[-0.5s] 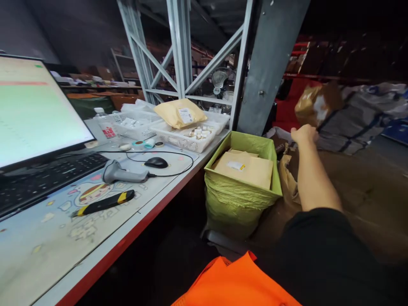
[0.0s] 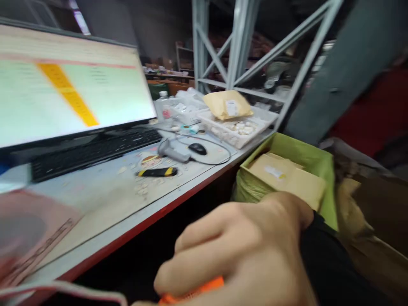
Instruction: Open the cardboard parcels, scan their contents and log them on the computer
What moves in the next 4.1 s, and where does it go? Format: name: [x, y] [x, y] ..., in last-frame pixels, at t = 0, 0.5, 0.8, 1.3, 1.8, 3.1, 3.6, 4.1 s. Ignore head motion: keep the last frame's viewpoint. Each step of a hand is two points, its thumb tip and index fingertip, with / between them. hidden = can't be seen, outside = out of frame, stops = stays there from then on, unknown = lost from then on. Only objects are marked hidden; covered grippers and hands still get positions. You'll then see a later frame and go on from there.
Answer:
pink and light blue beauty product box: hidden outside outside outside outside [13, 218] [5, 238] outside
grey barcode scanner: [172, 151] [172, 151] [169, 150] [163, 147] [143, 166] [139, 164] [139, 164] [141, 159]

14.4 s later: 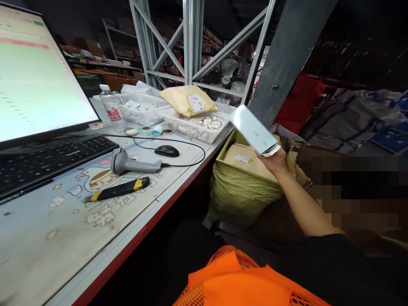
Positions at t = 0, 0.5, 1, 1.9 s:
pink and light blue beauty product box: [254, 130] [322, 140] hidden hidden
right hand: [256, 152]/[267, 139] [305, 145]/[313, 142] unknown

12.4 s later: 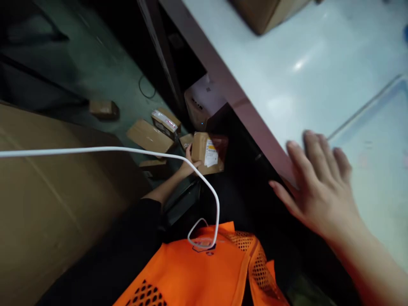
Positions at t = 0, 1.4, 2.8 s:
small taped cardboard parcel with red print: [209, 153] outside outside
left hand: [205, 159]/[192, 143] outside outside
right hand: [275, 182]/[291, 142] outside outside

